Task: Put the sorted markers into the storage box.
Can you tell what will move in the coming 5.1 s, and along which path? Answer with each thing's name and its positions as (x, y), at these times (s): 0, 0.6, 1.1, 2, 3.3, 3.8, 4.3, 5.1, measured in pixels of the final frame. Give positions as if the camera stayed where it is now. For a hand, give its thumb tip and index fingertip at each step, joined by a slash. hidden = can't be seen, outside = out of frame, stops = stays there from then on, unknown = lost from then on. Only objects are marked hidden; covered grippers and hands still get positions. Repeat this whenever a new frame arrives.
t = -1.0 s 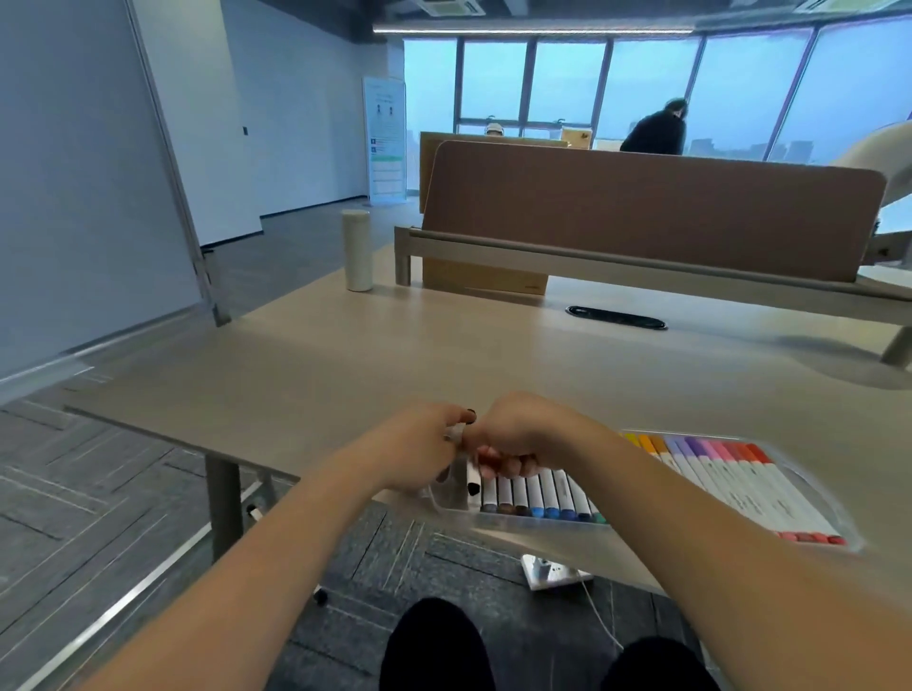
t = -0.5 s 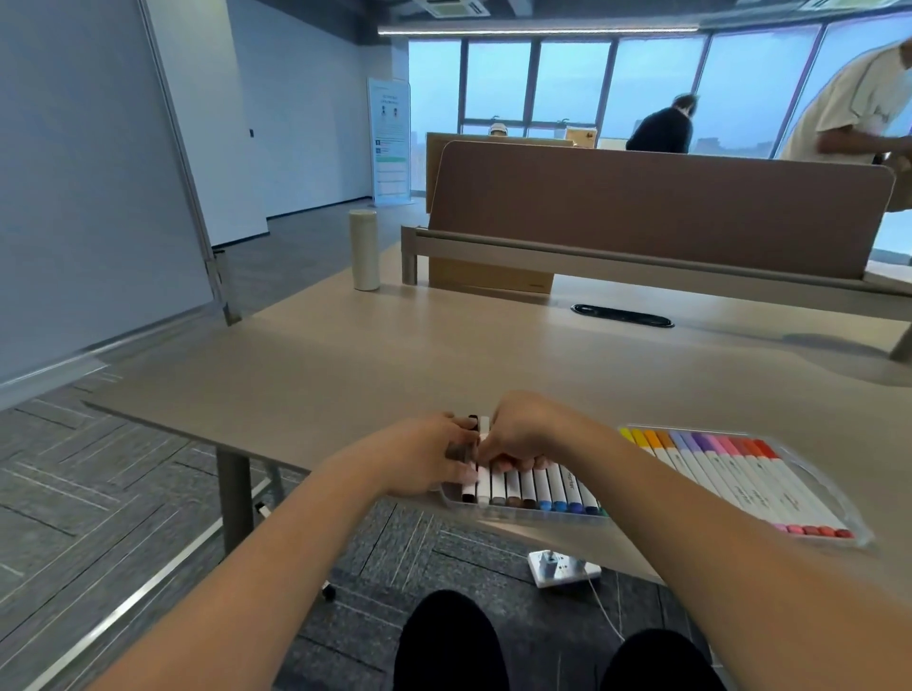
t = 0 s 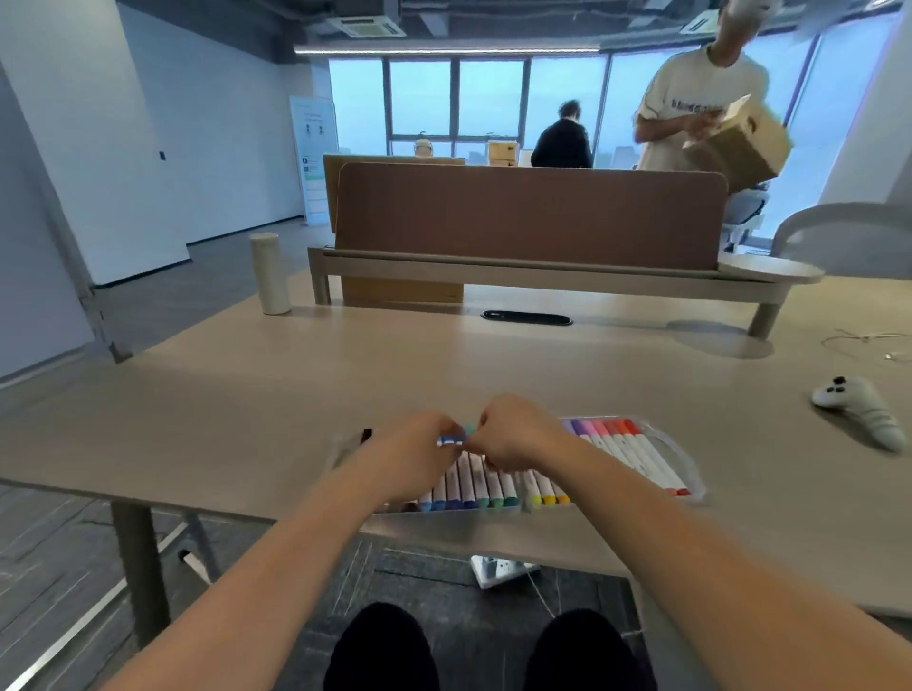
clear plastic marker case: (520, 470) (517, 472) (513, 452) (401, 473) (338, 382) (339, 382) (337, 380) (169, 396)
left hand: (458, 437)/(461, 428) (609, 456)/(600, 448) (593, 344)/(580, 372) (310, 467)/(300, 485) (284, 299)/(295, 320) (267, 282)/(296, 305) (276, 294)/(293, 314) (61, 336)/(114, 393)
right hand: (466, 438)/(489, 456) (655, 441)/(666, 458) (615, 301)/(607, 321) (371, 405)/(383, 416) (371, 290)/(367, 302) (388, 269)/(367, 292) (389, 275)/(372, 306) (254, 273)/(261, 299)

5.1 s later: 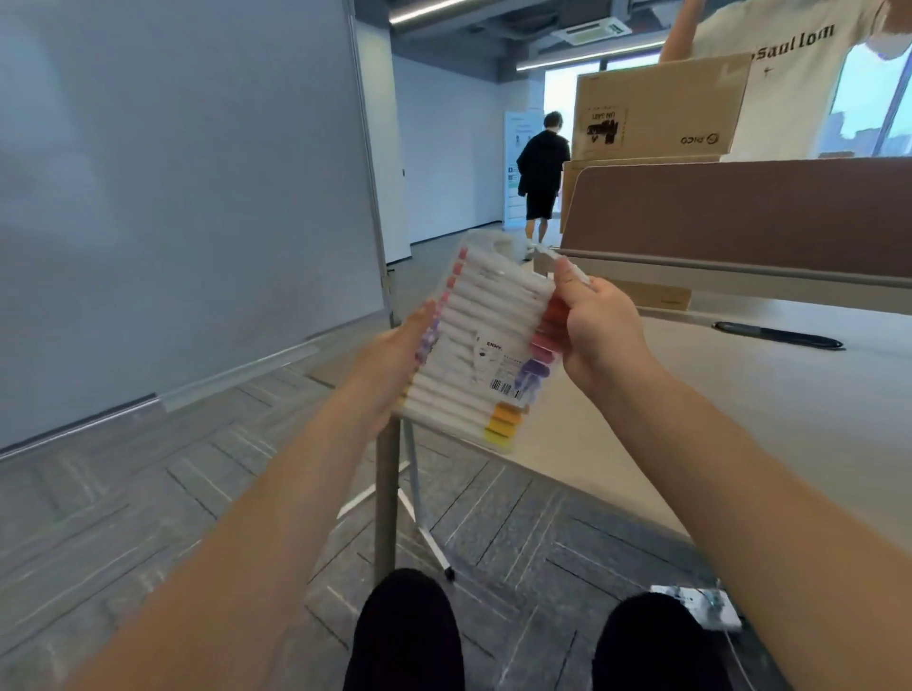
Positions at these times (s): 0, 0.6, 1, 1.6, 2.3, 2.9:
clear plastic marker case: (484, 346) (253, 308) (207, 319) (210, 342) (216, 349) (217, 349)
left hand: (436, 294)/(450, 338) (222, 354)/(229, 356) (166, 342)/(156, 332) (169, 361)/(163, 360) (172, 365)/(170, 370) (167, 356)/(169, 378)
right hand: (552, 259)/(546, 282) (329, 258)/(314, 273) (284, 292)/(282, 290) (253, 328)/(277, 318) (257, 334)/(280, 325) (253, 335)/(283, 324)

